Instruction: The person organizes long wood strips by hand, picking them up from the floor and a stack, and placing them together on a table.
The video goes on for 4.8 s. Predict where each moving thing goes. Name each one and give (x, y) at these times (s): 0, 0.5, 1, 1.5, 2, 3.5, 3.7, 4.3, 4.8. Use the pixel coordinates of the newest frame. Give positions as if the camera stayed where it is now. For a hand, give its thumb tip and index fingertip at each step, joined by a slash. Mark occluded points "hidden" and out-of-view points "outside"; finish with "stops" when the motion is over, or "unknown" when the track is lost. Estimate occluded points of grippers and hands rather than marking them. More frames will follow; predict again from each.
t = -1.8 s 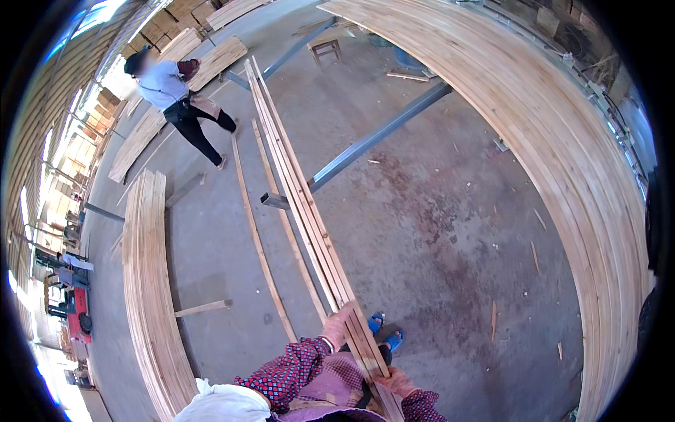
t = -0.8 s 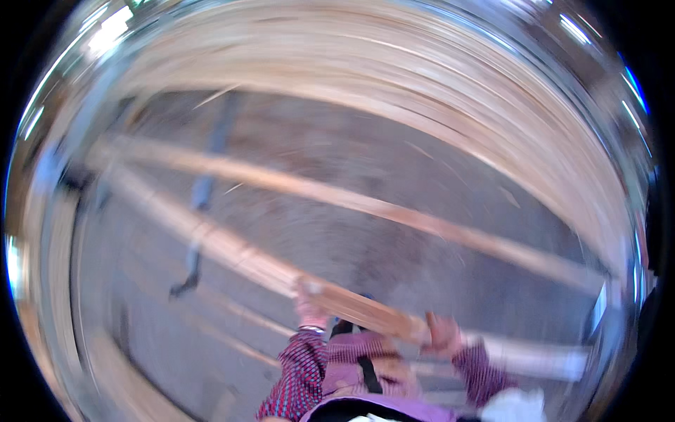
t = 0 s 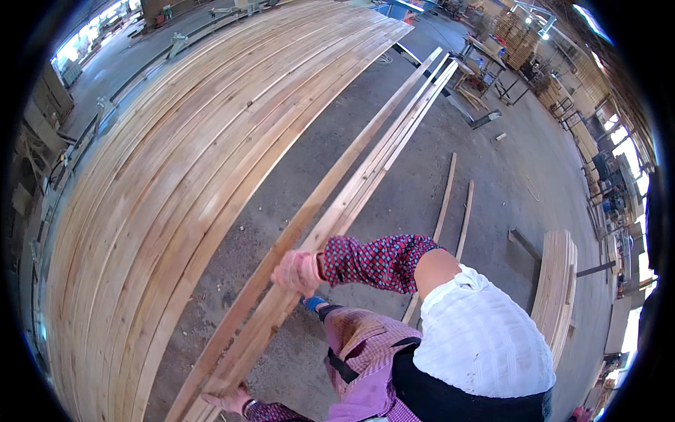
bundle of long wood strips: (290, 290) (262, 353) (267, 415) (257, 412) outside (269, 356) (271, 353) (268, 355) (262, 373)
cracked long wood strip: hidden hidden hidden hidden hidden hidden hidden (187, 252) (252, 330)
long wood strip: (283, 248) (254, 312) (251, 364) (251, 371) hidden hidden hidden hidden hidden
long wood strip: hidden hidden hidden hidden (201, 315) (175, 285) (212, 303) hidden hidden
left hand: (200, 394)/(205, 382) outside/(230, 416) outside/(238, 410) outside/(245, 420) (232, 354)/(209, 360) (233, 354)/(211, 361) (221, 355)/(195, 365) (227, 354)/(214, 356) (226, 357)/(204, 361)
right hand: (302, 286)/(288, 279) (286, 302)/(274, 289) (303, 306)/(298, 293) (308, 302)/(285, 304) (225, 281)/(206, 275) (190, 264)/(179, 254) (228, 294)/(221, 287) (189, 249)/(183, 236) (279, 333)/(259, 313)

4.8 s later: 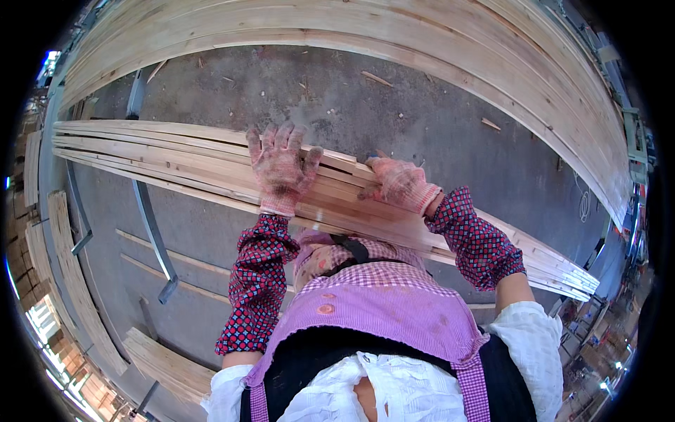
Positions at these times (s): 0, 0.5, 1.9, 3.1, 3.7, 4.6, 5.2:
bundle of long wood strips: (327, 198) (229, 207) stops
cracked long wood strip: (346, 164) (364, 161) (317, 155) outside (513, 349) stops
long wood strip: hidden hidden hidden hidden hidden (330, 113) (430, 132)
left hand: (319, 151)/(301, 127) (241, 137)/(228, 137) (284, 207)/(294, 119) (164, 418)/(143, 404) (258, 334)/(249, 319) (282, 114)/(274, 94) (296, 145)/(290, 131)
right hand: (363, 198)/(373, 170) (378, 186)/(387, 161) (468, 225)/(469, 178) unknown

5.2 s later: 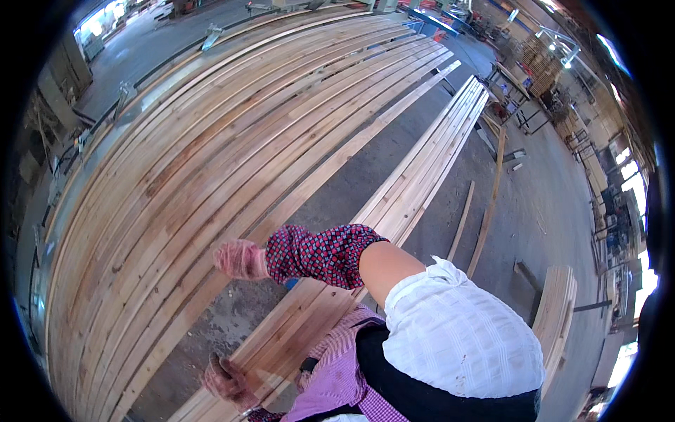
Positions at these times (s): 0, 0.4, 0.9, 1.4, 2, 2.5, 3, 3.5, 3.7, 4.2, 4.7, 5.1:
bundle of long wood strips: (306, 316) (302, 310) (304, 305) (330, 265) (330, 264) (336, 253) (371, 177) (371, 177) (371, 177) (371, 177) (277, 324) (275, 330)
cracked long wood strip: (482, 237) (482, 237) (482, 237) (482, 237) (482, 237) (482, 237) (482, 237) (495, 234) (501, 244) (506, 255) outside outside
long wood strip: (258, 234) (277, 293) hidden hidden hidden hidden hidden hidden hidden hidden hidden hidden
left hand: (225, 360)/(212, 356) (214, 352)/(210, 354) (237, 361)/(218, 354) (254, 357)/(240, 339) (253, 349)/(242, 332) (310, 359)/(286, 313) (325, 312)/(321, 271) unknown
right hand: (227, 266)/(227, 257) (273, 329)/(265, 311) (261, 316)/(247, 292) (378, 234)/(373, 243) (365, 247)/(363, 252) (363, 250)/(360, 250) (437, 261)/(449, 265) (461, 258)/(462, 260) (474, 264)/(475, 264) (484, 263)/(489, 263) (392, 222)/(388, 198) (295, 208)/(275, 184)

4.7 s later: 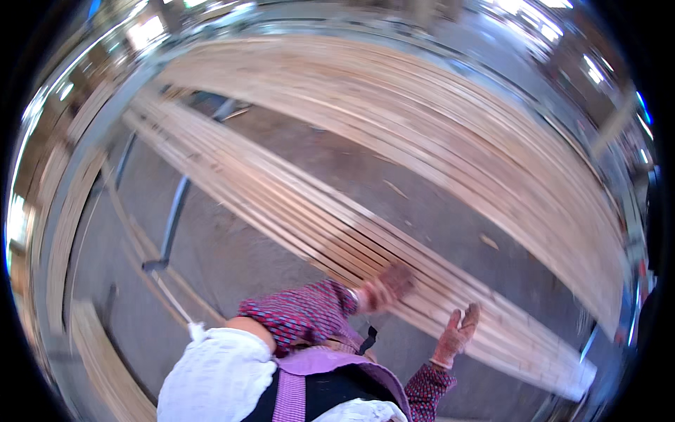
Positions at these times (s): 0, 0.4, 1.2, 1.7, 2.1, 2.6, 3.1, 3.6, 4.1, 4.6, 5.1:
bundle of long wood strips: (343, 245) (334, 246) (337, 244) (336, 236) (334, 231) (323, 227) (325, 230) (329, 233) (301, 243) (323, 337) (323, 337)
long wood strip: hidden hidden hidden hidden hidden hidden hidden (442, 182) (410, 181) (401, 186) (377, 219)
left hand: (392, 273)/(415, 278) (413, 292)/(430, 278) (282, 234)/(259, 236) (282, 229)/(253, 228) (284, 228)/(278, 215) (285, 206)/(257, 204) (291, 204)/(294, 194) (303, 190)/(280, 181) (316, 196)/(303, 200) (311, 211)/(294, 215) (354, 218)/(356, 201)
right hand: (456, 314)/(475, 305) (450, 228)/(462, 206) (455, 198)/(459, 178) (457, 197)/(461, 178) (459, 197)/(464, 177) (458, 198)/(459, 181) (457, 199)/(461, 181) (460, 195)/(461, 187) (459, 215)/(460, 209) (460, 224)/(456, 214) (426, 242)/(432, 234)

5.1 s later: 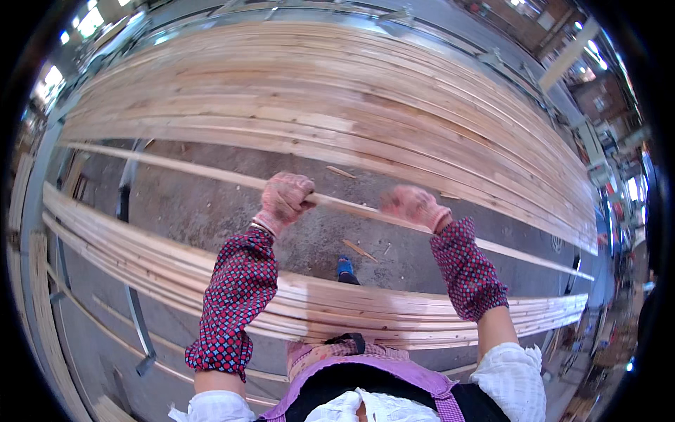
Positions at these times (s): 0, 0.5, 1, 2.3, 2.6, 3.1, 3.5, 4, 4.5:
bundle of long wood strips: hidden (353, 215) (395, 228) (328, 197) (340, 201) (352, 201) (347, 198) (275, 177) (278, 178)
long wood strip: (332, 203) (352, 216) (393, 232) hidden hidden hidden hidden hidden hidden
long wood strip: hidden (353, 198) (394, 223) hidden hidden hidden hidden hidden hidden
long wood strip: hidden hidden hidden hidden (348, 131) (361, 182) hidden hidden hidden
long wood strip: hidden hidden hidden hidden (361, 115) (373, 117) (358, 174) hidden hidden
left hand: (311, 209)/(308, 192) (300, 210)/(308, 171) (309, 214)/(321, 172) (314, 217)/(321, 166) (315, 217)/(325, 164) (316, 222)/(330, 166) (319, 219)/(331, 162) (331, 226)/(332, 167) (326, 225)/(339, 165)
right hand: (385, 212)/(388, 202) (372, 209)/(367, 204) (368, 187)/(373, 179) (374, 166)/(387, 165) (379, 144)/(382, 139) (393, 123)/(396, 118) (388, 178)/(384, 175) (390, 131)/(390, 126) (380, 108)/(387, 97)

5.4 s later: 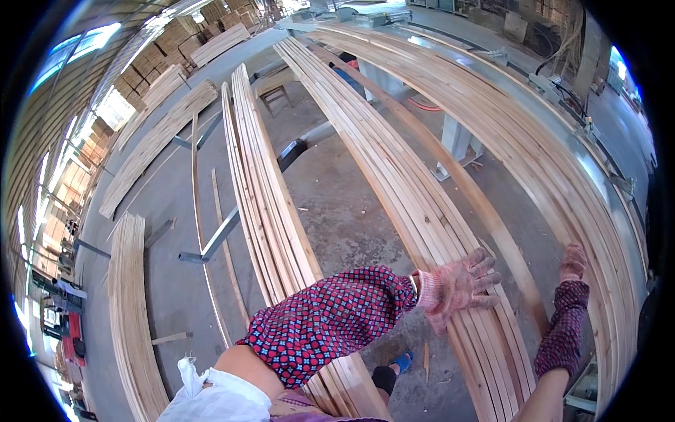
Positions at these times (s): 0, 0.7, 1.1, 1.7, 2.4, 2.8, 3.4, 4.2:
bundle of long wood strips: (438, 248) (440, 242) (456, 262) (463, 277) (395, 284) (390, 290) (382, 291) (394, 355)
long wood strip: (496, 227) (477, 235) hidden hidden hidden hidden hidden hidden
left hand: (442, 335)/(497, 298) (439, 322)/(470, 263) (415, 316)/(429, 248) (444, 287)/(443, 281) (387, 316)/(399, 309) (372, 305)/(385, 299) (425, 342)/(409, 301) (397, 282)/(375, 277)
right hand: (566, 253)/(574, 244) (516, 294)/(518, 291) (510, 298)/(521, 294) (501, 297)/(502, 298) (437, 332)/(451, 322) (429, 328)/(446, 318) (411, 307)/(426, 296) (391, 310)/(414, 296)

